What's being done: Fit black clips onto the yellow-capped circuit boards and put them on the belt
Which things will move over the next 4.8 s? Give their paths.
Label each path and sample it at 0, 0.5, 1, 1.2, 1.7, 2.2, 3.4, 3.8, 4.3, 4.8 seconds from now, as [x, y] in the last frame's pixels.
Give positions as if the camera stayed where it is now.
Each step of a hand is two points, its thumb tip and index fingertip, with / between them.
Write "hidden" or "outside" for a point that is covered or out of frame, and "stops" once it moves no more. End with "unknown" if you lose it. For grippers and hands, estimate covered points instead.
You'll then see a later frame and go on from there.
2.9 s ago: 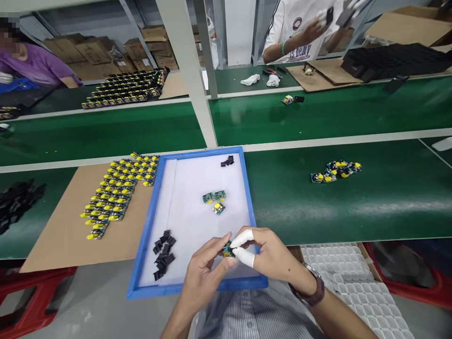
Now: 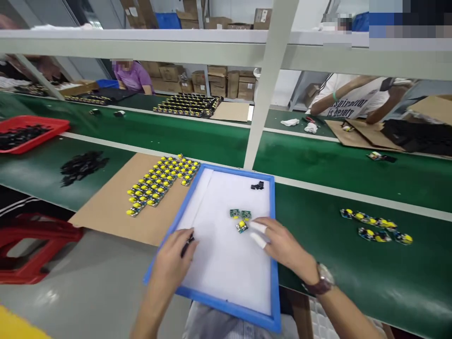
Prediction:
yellow-capped circuit board: [242, 226] [242, 226] [242, 226] [242, 226] [242, 226] [242, 226] [249, 255] [249, 254] [249, 257] [250, 258]
black clip: hidden hidden [230, 244] [254, 253] [265, 263] [263, 265] [260, 256] [256, 254] [253, 257] [254, 259]
left hand: [192, 239]/[190, 230] [174, 242]/[178, 232] [189, 237]/[191, 227] [219, 240]/[226, 227] [253, 268]/[262, 248] [264, 271]/[262, 273] [246, 262]/[250, 246] [245, 264]/[248, 248] [247, 269]/[247, 252] [248, 273]/[249, 255]
right hand: [259, 236]/[254, 228] [195, 239]/[193, 244] [232, 247]/[227, 246] [255, 257]/[251, 253] [268, 271]/[265, 258] [276, 268]/[270, 257] [266, 259]/[264, 252] [260, 261]/[259, 255] [259, 264]/[255, 259] [260, 266]/[254, 261]

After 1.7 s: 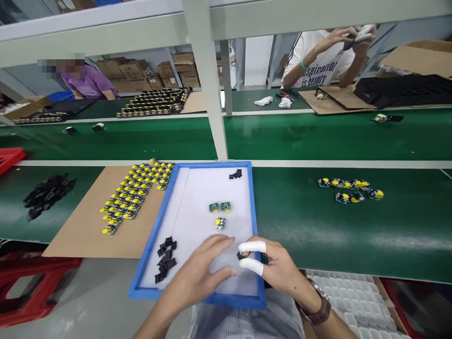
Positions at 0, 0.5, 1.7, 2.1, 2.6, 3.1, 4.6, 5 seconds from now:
yellow-capped circuit board: [220, 223] [220, 223] [224, 251] [222, 251] [222, 253] [225, 254] [228, 259] [223, 256]
black clip: [240, 255] [238, 258] [234, 249] [229, 249] [227, 253] [228, 254] [232, 255] [224, 253]
left hand: [231, 261]/[238, 240] [240, 263]/[239, 265] [221, 259]/[226, 241] [221, 261]/[224, 244] [224, 265]/[223, 248] [226, 268]/[224, 251] [225, 269]/[232, 250] [222, 263]/[227, 244]
right hand: [244, 262]/[238, 251] [250, 258]/[242, 248] [241, 251]/[236, 245] [235, 254]/[230, 250] [234, 258]/[227, 255] [236, 260]/[227, 256] [235, 268]/[227, 254] [231, 261]/[224, 252]

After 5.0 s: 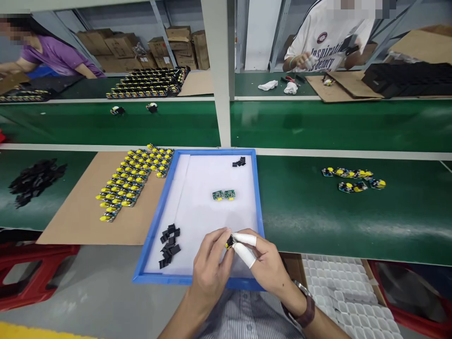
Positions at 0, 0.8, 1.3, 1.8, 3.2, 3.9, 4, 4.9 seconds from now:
yellow-capped circuit board: [230, 194] [230, 194] [230, 194] [216, 226] [220, 237] [229, 236] [229, 236] [234, 238]
black clip: hidden hidden hidden hidden [225, 234] [233, 236] stops
right hand: [237, 248]/[230, 239] [328, 178]/[331, 171] [290, 180]/[289, 167] [219, 231]/[204, 220] [232, 238]/[226, 236] [240, 240]/[232, 234] [240, 242]/[232, 236] [242, 243]/[234, 240]

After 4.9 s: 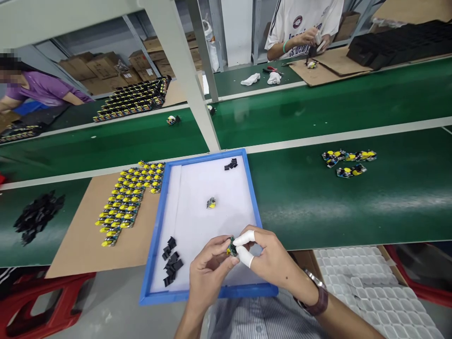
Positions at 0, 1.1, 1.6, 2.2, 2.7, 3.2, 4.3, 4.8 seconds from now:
yellow-capped circuit board: [232, 248] [227, 254] [274, 201] hidden hidden hidden hidden hidden
yellow-capped circuit board: [211, 203] [211, 203] [211, 203] [211, 203] [211, 203] [211, 203] [223, 252] [221, 249]
black clip: [234, 247] [227, 251] [276, 197] hidden hidden hidden hidden hidden
left hand: [235, 261]/[230, 244] [228, 259]/[228, 242] [236, 245]/[225, 225] [164, 251]/[158, 240] [140, 272]/[137, 260] [184, 235]/[188, 222] [222, 259]/[223, 241] [227, 262]/[218, 242]
right hand: [241, 250]/[232, 250] [236, 259]/[227, 258] [282, 205]/[276, 202] [265, 193]/[258, 185] [178, 248]/[180, 250] [244, 234]/[241, 240] [234, 247]/[225, 243] [230, 251]/[225, 248]

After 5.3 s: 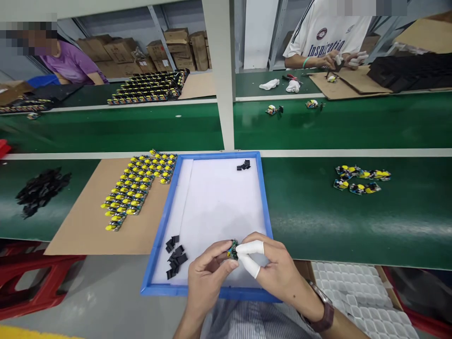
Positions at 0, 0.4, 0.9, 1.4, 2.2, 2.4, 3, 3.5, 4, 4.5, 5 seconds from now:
yellow-capped circuit board: [233, 250] [234, 250] [240, 255] [240, 257] [326, 191] hidden hidden hidden hidden hidden hidden
strip of yellow-capped circuit boards: [119, 212] [119, 212] [119, 212] [119, 212] [119, 212] [119, 212] [119, 212] [119, 212] [119, 212] [119, 212] [115, 222]
left hand: [237, 261]/[230, 244] [239, 261]/[235, 245] [237, 263]/[240, 245] [236, 264]/[241, 249] unknown
right hand: [244, 257]/[233, 254] [242, 254]/[233, 251] [247, 260]/[241, 247] [244, 262]/[240, 255] [328, 192]/[327, 184] [324, 181]/[335, 167] [221, 241]/[214, 233] [184, 244]/[184, 244] [250, 175]/[247, 175] [242, 174]/[235, 176] [230, 199]/[230, 203]

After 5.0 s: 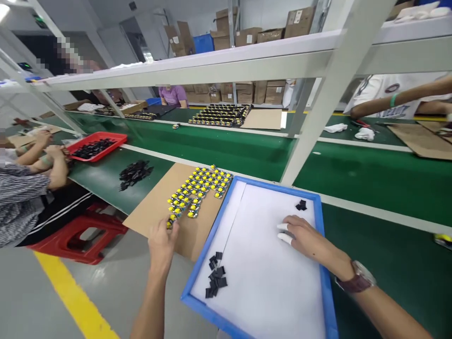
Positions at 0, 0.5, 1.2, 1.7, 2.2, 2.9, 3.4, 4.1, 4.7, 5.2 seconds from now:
strip of yellow-capped circuit boards: [177, 213] [258, 273] [268, 265] [278, 278] [289, 267] [284, 264] [272, 271] [290, 256] stops
strip of yellow-capped circuit boards: [196, 204] [196, 204] [196, 204] [196, 204] [196, 204] [196, 204] [197, 206] [252, 281] [262, 280] [267, 253]
left hand: [174, 223]/[171, 217] [242, 281]/[247, 272] [273, 274]/[271, 258] [278, 268]/[272, 256] [268, 259]/[253, 234] [268, 255]/[270, 246] [209, 217]/[201, 204] [254, 279]/[263, 275] [264, 265]/[262, 253] [271, 256]/[266, 236]
right hand: [283, 231]/[281, 235] [288, 274]/[278, 257] [298, 274]/[290, 255] [286, 283]/[280, 262] [288, 287]/[286, 258] [295, 279]/[288, 262] [271, 272]/[270, 269] [271, 289]/[259, 263] [277, 291]/[267, 267] [315, 262]/[300, 246]

